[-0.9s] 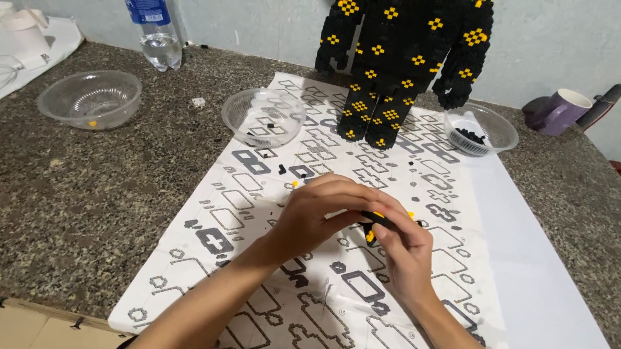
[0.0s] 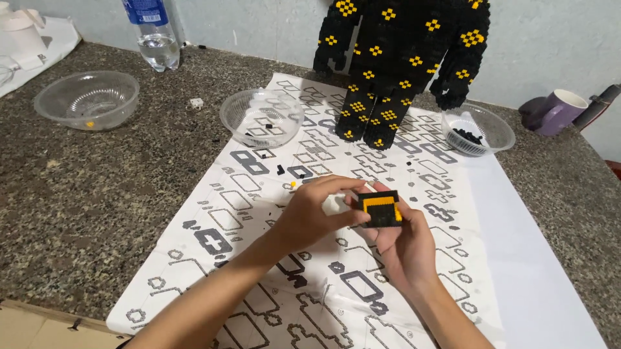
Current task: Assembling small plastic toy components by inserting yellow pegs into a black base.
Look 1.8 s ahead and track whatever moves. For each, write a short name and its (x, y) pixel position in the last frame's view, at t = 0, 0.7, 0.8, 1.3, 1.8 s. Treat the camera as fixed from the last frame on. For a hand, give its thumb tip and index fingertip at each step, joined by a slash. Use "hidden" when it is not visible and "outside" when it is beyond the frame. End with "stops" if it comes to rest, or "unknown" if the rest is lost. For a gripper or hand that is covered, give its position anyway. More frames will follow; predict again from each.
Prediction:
small black and yellow brick assembly: (379, 209) (376, 200) stops
left hand: (366, 212)/(364, 186) (363, 208)/(365, 182) (363, 207)/(366, 188) (363, 212)/(362, 196) (361, 210)/(368, 199)
right hand: (398, 206)/(376, 189) (395, 201)/(372, 193) (389, 202)/(372, 195) (372, 214)/(372, 201) (379, 210)/(368, 200)

